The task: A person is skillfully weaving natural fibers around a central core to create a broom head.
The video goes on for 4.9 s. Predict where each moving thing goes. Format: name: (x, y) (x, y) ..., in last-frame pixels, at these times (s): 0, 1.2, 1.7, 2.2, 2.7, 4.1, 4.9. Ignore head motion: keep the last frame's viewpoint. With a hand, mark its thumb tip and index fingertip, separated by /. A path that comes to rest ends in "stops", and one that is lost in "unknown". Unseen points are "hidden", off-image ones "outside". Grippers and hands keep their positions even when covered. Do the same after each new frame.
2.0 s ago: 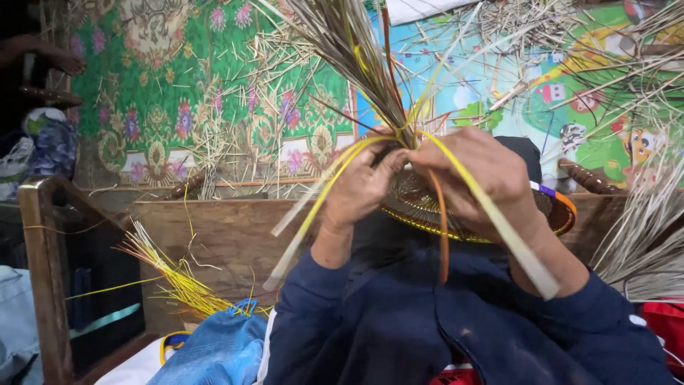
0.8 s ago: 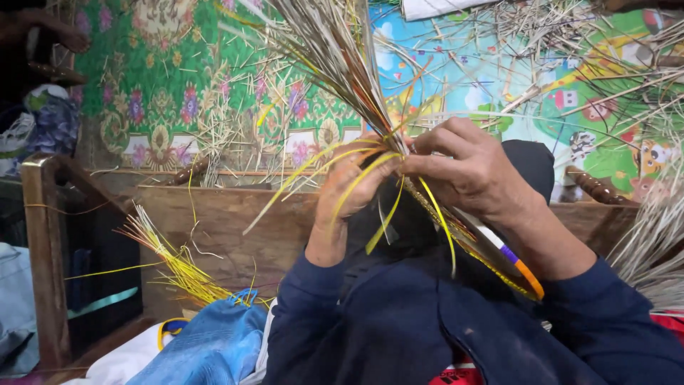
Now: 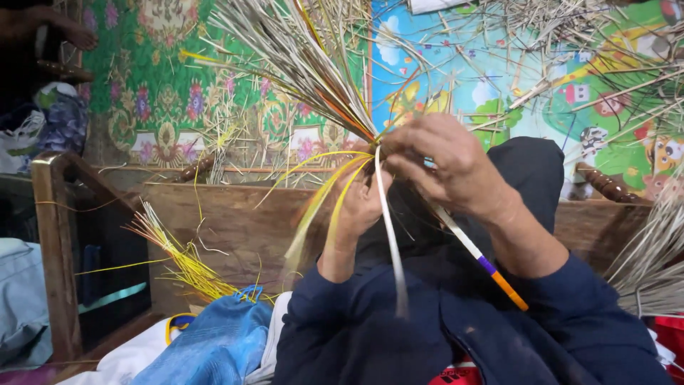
round woven piece with a long fiber bundle: (385, 155) (388, 156) (417, 143) (426, 162) (423, 156) (423, 157) (431, 155)
left hand: (381, 167)/(383, 153) (392, 155)/(381, 150) (397, 120)/(409, 105) (415, 166)/(429, 161) (414, 149)/(423, 134) (413, 143)/(417, 151) (415, 125)/(429, 118)
right hand: (386, 158)/(386, 147) (402, 152)/(385, 155) (433, 139)/(431, 107) (437, 177)/(443, 164) (422, 163)/(414, 162) (432, 197)/(424, 193) (503, 187)/(478, 158)

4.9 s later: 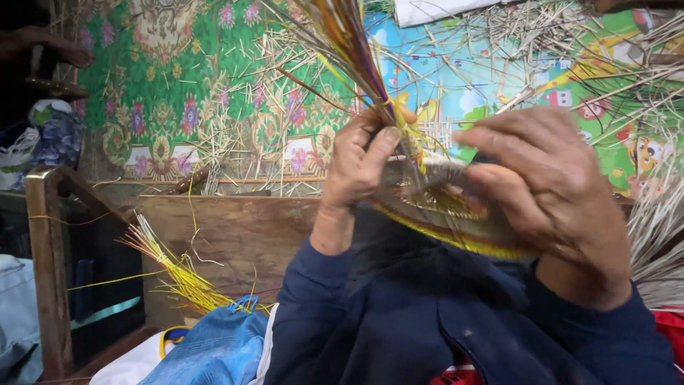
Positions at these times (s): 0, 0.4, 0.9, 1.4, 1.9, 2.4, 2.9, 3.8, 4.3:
round woven piece with a long fiber bundle: (414, 157) (413, 161) (399, 158) (397, 161) (388, 135) (413, 138) (416, 151) (411, 140) (417, 148)
left hand: (397, 129)/(410, 122) (406, 154)/(414, 140) (395, 155)/(397, 150) (390, 156)/(388, 159) (373, 118)/(384, 106) (410, 136)/(414, 127) (410, 146)/(408, 133) (410, 142)/(409, 145) (416, 137)/(412, 147)
right hand: (476, 182)/(454, 157) (461, 252)/(455, 208) (400, 161)/(391, 150) (405, 178)/(389, 165) (426, 134)/(428, 108) (408, 140)/(408, 124) (416, 163)/(408, 161) (417, 149)/(420, 127) (428, 157)/(414, 157)

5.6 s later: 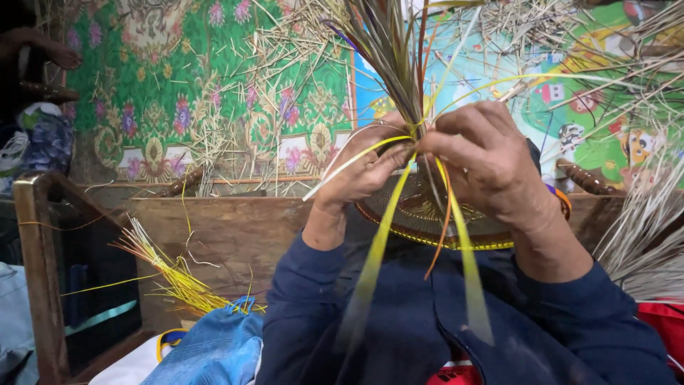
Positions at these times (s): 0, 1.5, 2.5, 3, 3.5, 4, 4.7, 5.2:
round woven piece with a long fiber bundle: (421, 152) (418, 155) (409, 165) (402, 167) (404, 155) (408, 167) (403, 159) (395, 170)
left hand: (414, 144)/(425, 138) (411, 147)/(421, 143) (402, 157)/(414, 144) (393, 162)/(401, 148) (410, 161)/(410, 160) (393, 154)/(406, 143) (395, 155)/(396, 146) (381, 156)/(393, 151)
right hand: (424, 151)/(422, 139) (428, 187)/(428, 180) (415, 169)/(428, 173) (416, 180)/(421, 181) (411, 144)/(403, 138) (463, 147)/(437, 134) (405, 139)/(401, 147) (449, 185)/(441, 165)

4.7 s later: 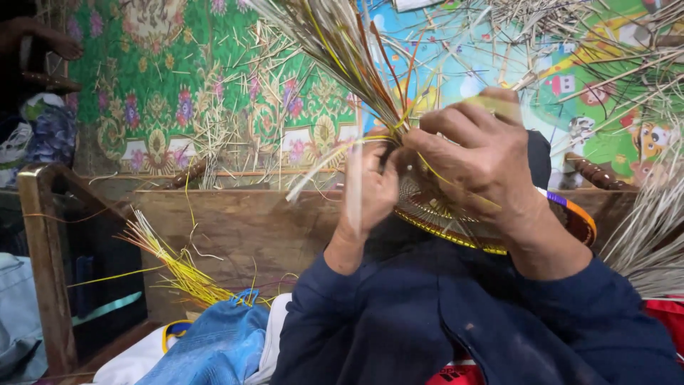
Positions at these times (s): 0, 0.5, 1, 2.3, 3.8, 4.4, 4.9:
round woven piece with a long fiber bundle: (410, 152) (402, 164) (378, 161) (412, 148) (419, 142) (412, 142) (411, 142)
left hand: (402, 148)/(403, 139) (388, 149)/(400, 144) (369, 162)/(374, 153) (404, 139)/(418, 130) (422, 130)/(422, 126) (403, 135)/(407, 136) (405, 131)/(399, 147)
right hand: (414, 132)/(409, 140) (458, 179)/(450, 159) (386, 166)/(372, 162) (422, 158)/(432, 165) (415, 151)/(419, 151) (413, 138)/(414, 134) (423, 151)/(415, 150)

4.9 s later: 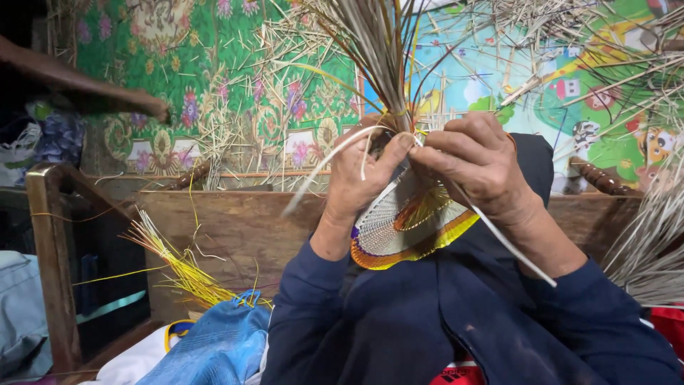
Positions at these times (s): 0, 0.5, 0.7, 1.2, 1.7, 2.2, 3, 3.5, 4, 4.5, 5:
round woven piece with a long fiber bundle: (411, 148) (427, 149) (444, 143) (447, 145) (446, 156) (430, 158) (383, 155) (389, 160) (390, 134) (411, 140) (407, 148)
left hand: (405, 137)/(399, 152) (417, 125)/(413, 135) (435, 125)/(452, 117) (442, 144)/(450, 127) (440, 146)/(440, 151) (421, 145)/(432, 144) (381, 164)/(375, 154) (384, 155)/(383, 140) (376, 121)/(379, 121) (409, 131)/(412, 135) (404, 139)/(399, 136)
right hand: (423, 157)/(415, 156) (459, 140)/(466, 101) (467, 151)/(472, 121) (447, 153)/(451, 146) (461, 182)/(452, 168) (493, 208)/(487, 154) (387, 163)/(379, 146) (398, 177)/(388, 172) (413, 140)/(402, 115) (418, 141)/(409, 118) (410, 155)/(403, 157)

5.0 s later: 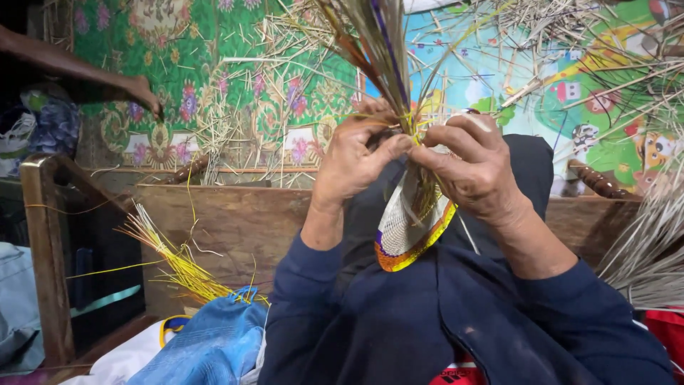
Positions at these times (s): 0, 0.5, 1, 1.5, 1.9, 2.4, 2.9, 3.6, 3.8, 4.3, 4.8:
round woven piece with a long fiber bundle: (415, 144) (415, 145) (424, 146) (418, 146) (419, 146) (415, 149) (417, 149) (424, 130) (424, 138) (417, 136) (419, 136)
left hand: (411, 135)/(406, 133) (409, 146)/(397, 153) (416, 143)/(422, 134) (411, 143)/(408, 141) (404, 145)/(398, 148) (403, 149)/(406, 147) (413, 139)/(417, 128) (419, 121)/(435, 108) (418, 136)/(424, 123) (417, 133)/(418, 131) (417, 141)/(420, 135)
right hand: (417, 152)/(410, 154) (428, 146)/(422, 125) (429, 150)/(432, 122) (433, 163)/(418, 155) (414, 131)/(416, 123) (415, 147)/(413, 127) (438, 152)/(422, 144) (501, 172)/(488, 137) (442, 155)/(441, 119) (420, 143)/(424, 121) (425, 137)/(419, 132)

